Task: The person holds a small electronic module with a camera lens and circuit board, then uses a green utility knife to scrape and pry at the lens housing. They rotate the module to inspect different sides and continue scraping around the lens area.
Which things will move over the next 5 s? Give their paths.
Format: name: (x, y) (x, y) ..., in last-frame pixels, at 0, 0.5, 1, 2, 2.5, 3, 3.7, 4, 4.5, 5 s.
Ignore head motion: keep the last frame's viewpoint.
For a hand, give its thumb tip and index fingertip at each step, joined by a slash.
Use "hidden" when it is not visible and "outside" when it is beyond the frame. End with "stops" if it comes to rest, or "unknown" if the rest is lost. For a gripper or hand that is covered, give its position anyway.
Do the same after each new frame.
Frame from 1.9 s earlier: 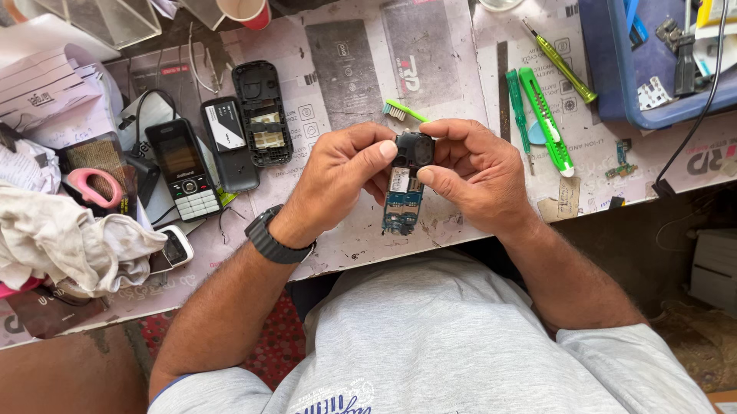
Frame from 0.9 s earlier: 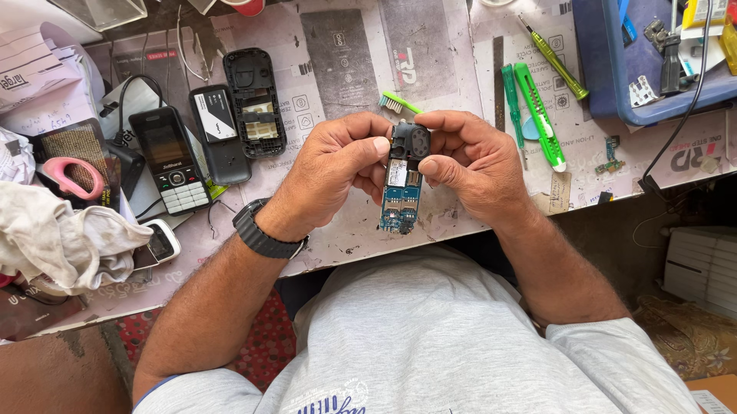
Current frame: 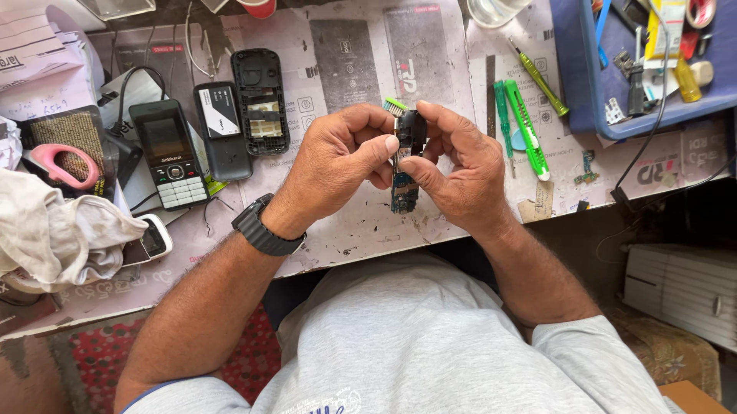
phone circuit board with black module: (408, 161) (409, 156) (409, 157) (410, 150) (414, 149) (401, 144) (404, 131) (405, 131) (406, 128) (409, 144)
left hand: (392, 142)/(403, 131) (395, 141)/(404, 130) (403, 158)/(404, 133) (399, 142)/(400, 127) (399, 143)/(400, 128) (396, 144)/(398, 116) (401, 154)/(399, 122) (407, 156)/(399, 127) (406, 152)/(394, 137) (395, 141)/(402, 116)
right hand: (404, 167)/(422, 108) (412, 150)/(421, 100) (417, 143)/(421, 101) (409, 171)/(410, 93) (416, 169)/(407, 95) (405, 152)/(415, 90) (407, 142)/(418, 85) (412, 143)/(420, 83) (417, 140)/(416, 86) (430, 131)/(423, 99)

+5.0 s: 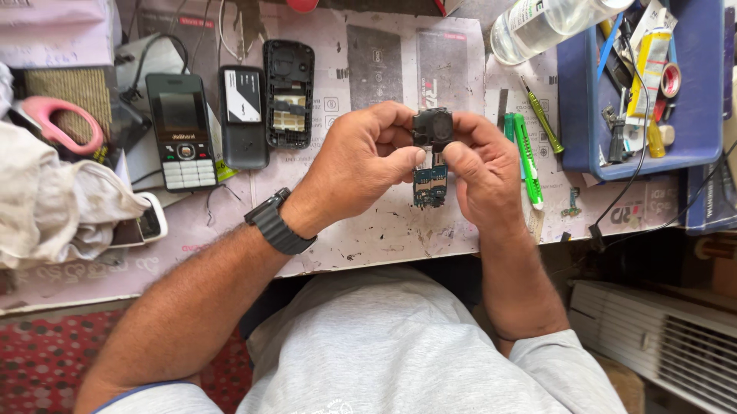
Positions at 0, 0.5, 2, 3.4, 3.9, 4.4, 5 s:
left hand: (423, 152)/(431, 129) (417, 151)/(423, 130) (428, 167)/(425, 111) (421, 155)/(422, 109) (414, 156)/(425, 113) (417, 168)/(431, 120) (420, 175)/(429, 117)
right hand: (453, 148)/(446, 118) (439, 165)/(434, 136) (464, 146)/(431, 140) (428, 174)/(429, 151) (421, 179)/(429, 156) (413, 185)/(428, 163) (423, 187)/(431, 162)

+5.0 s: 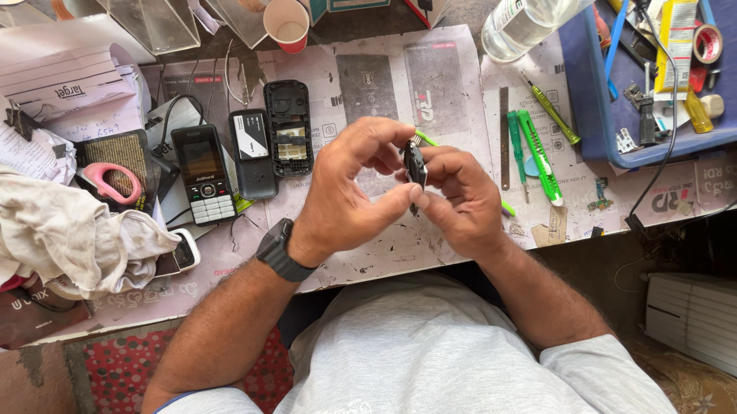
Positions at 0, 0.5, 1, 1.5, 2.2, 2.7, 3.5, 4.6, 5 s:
phone circuit board with black module: (415, 171) (425, 175) (407, 167) (378, 161) (386, 171) (388, 177) (398, 190) (378, 182) (384, 186)
green utility knife: (540, 158) (540, 158) (540, 158) (540, 158) (540, 158) (540, 156) (471, 125) (500, 167) (609, 191)
left hand: (409, 189)/(409, 134) (416, 180)/(427, 140) (414, 164)/(425, 128) (380, 134)/(403, 123) (403, 149)/(412, 146) (410, 161)/(417, 158) (399, 165)/(414, 159) (381, 160)/(390, 160) (384, 164)/(396, 166)
right hand: (420, 198)/(426, 173) (449, 165)/(425, 156) (430, 153)/(406, 145) (420, 207)/(422, 176) (570, 151)/(580, 128) (532, 157)/(549, 128) (476, 143)/(458, 106) (509, 160)/(472, 115) (583, 197)/(544, 154)

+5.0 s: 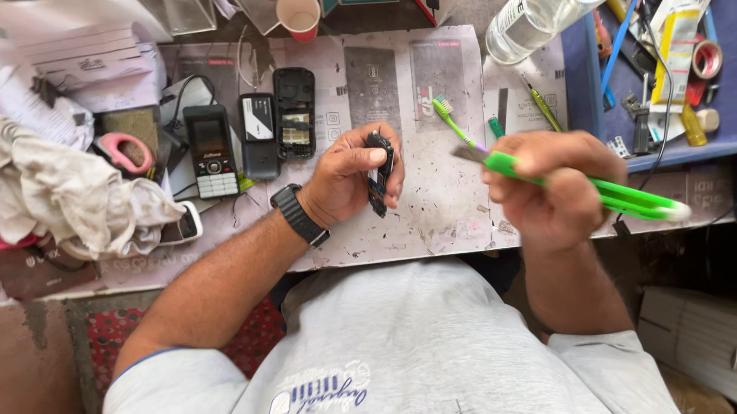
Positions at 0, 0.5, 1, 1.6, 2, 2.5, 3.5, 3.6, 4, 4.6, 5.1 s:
green utility knife: (582, 187) (497, 159) (490, 144) (491, 182) (490, 185) (488, 187) (483, 193) (482, 192) (480, 194) (485, 183) (483, 184)
left hand: (380, 152)/(393, 156) (375, 160)/(391, 164) (370, 164)/(384, 164) (385, 181)/(386, 179) (383, 180)/(386, 178) (381, 180)/(386, 179) (370, 169)/(381, 168) (371, 170)/(380, 169) (373, 170)/(383, 166) (376, 164)/(383, 160) (375, 162)/(382, 160)
right hand: (560, 193)/(527, 151) (492, 158)/(448, 139) (463, 164)/(453, 152) (435, 186)/(435, 162) (433, 186)/(434, 160) (431, 188)/(429, 164) (415, 178)/(421, 153) (414, 175)/(421, 152) (413, 174)/(419, 154) (422, 171)/(422, 153) (421, 169)/(422, 153)

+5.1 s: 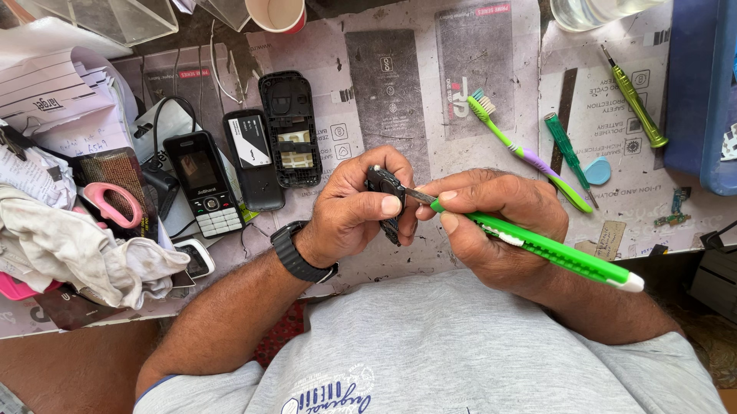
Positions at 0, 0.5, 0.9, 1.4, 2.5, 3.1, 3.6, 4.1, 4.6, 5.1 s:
green utility knife: (532, 241) (519, 259) (538, 230) (525, 245) (534, 231) (530, 236) (529, 234) (519, 251) (535, 219) (526, 243)
left hand: (392, 201)/(402, 189) (392, 197)/(401, 184) (387, 189)/(405, 187) (375, 169)/(404, 185) (375, 162)/(402, 182) stops
right hand: (450, 208)/(450, 199) (434, 221)/(442, 206) (454, 207)/(456, 194) (441, 212)/(448, 197) (453, 208)/(455, 193) (448, 209)/(451, 194) (448, 206)/(451, 191) (439, 216)/(445, 202) (450, 200)/(453, 187) (441, 212)/(444, 197)

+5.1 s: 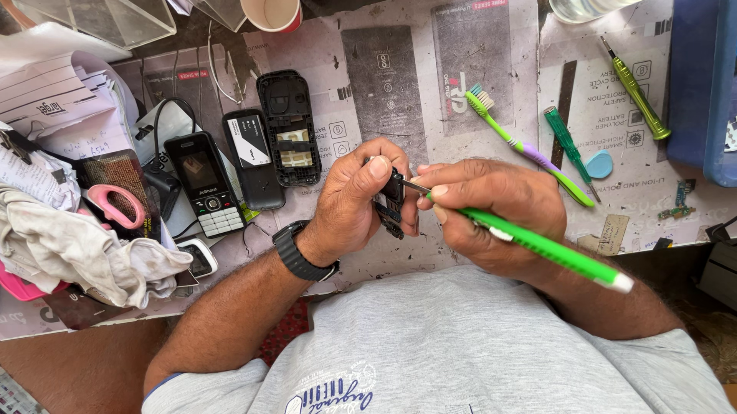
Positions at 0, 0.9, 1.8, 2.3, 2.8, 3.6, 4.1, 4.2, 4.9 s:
green utility knife: (525, 238) (510, 256) (513, 250) (534, 221) (527, 228) (523, 232) (518, 242) (516, 245) (509, 255)
right hand: (440, 208)/(442, 193) (426, 221)/(434, 198) (430, 224)/(435, 200) (451, 198)/(449, 186) (445, 202)/(444, 188) (439, 205)/(437, 191) (435, 214)/(436, 195) (433, 214)/(437, 196) (426, 215)/(430, 199)

